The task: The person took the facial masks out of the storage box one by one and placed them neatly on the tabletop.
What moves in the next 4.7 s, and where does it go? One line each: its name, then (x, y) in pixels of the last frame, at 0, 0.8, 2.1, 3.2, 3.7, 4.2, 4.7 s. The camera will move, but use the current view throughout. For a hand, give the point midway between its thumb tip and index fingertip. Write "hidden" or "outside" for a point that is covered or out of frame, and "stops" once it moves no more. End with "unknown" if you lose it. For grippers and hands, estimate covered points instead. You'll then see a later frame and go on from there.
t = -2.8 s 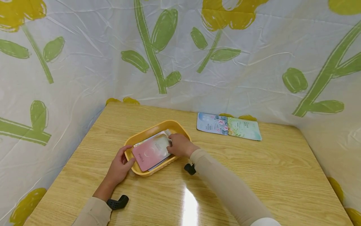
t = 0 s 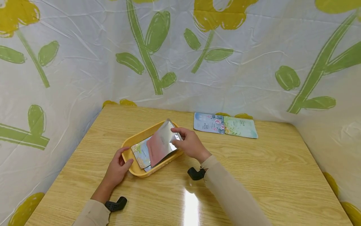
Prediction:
pink and silver facial mask packet: (162, 144) (180, 135) (212, 141) (208, 149) (209, 145) stops
right hand: (177, 135) (200, 130) (232, 140) (226, 153) (226, 150) stops

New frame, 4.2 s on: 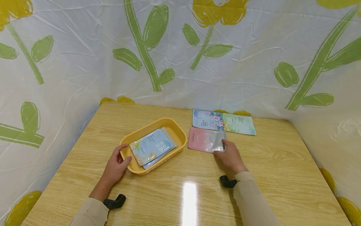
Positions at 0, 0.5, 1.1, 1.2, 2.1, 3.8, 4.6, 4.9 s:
right hand: (225, 146) (226, 146) (231, 143) (230, 140) (200, 135) (171, 141) (171, 143) (170, 140)

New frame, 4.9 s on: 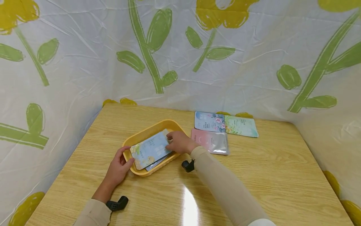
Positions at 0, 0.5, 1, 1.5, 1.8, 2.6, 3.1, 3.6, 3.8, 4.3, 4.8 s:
light blue facial mask packet with yellow flowers: (151, 149) (151, 150) (150, 151) (151, 149) (153, 146) (169, 135) (185, 132) (207, 132) (217, 131) (236, 133) (247, 139)
right hand: (172, 142) (168, 143) (163, 148) (165, 144) (168, 142) (187, 135) (204, 133) (226, 133) (236, 133) (254, 137) (266, 142)

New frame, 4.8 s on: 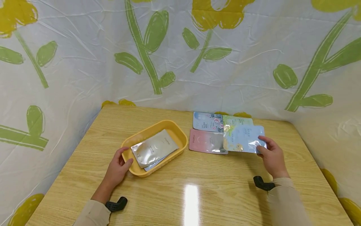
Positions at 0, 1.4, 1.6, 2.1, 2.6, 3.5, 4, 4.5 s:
light blue facial mask packet with yellow flowers: (244, 138) (244, 145) stops
right hand: (264, 141) (264, 146) (264, 147) (264, 147) (265, 145) (229, 138) (200, 138) (185, 139)

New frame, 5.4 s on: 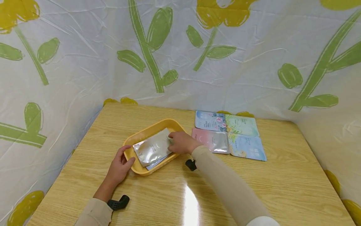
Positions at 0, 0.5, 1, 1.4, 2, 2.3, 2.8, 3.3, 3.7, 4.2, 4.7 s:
silver-beige facial mask packet: (155, 148) (155, 148) (154, 147) (153, 149) (151, 150) (150, 151) (149, 150) (148, 150) (152, 148) (161, 140) (181, 137)
right hand: (175, 142) (175, 143) (175, 143) (174, 144) (170, 141) (170, 141) (164, 146) (162, 149) (165, 146) (177, 140) (197, 139)

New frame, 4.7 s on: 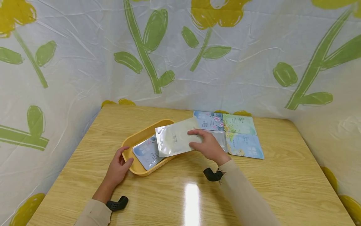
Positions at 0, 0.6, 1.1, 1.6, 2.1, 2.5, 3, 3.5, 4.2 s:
silver-beige facial mask packet: (179, 137) (198, 140) (210, 144) (223, 150) (234, 157) (241, 162) (248, 168) (250, 172) (250, 171)
right hand: (195, 139) (214, 143) (226, 147) (239, 153) (250, 159) (256, 165) (262, 171) (266, 175) (266, 172)

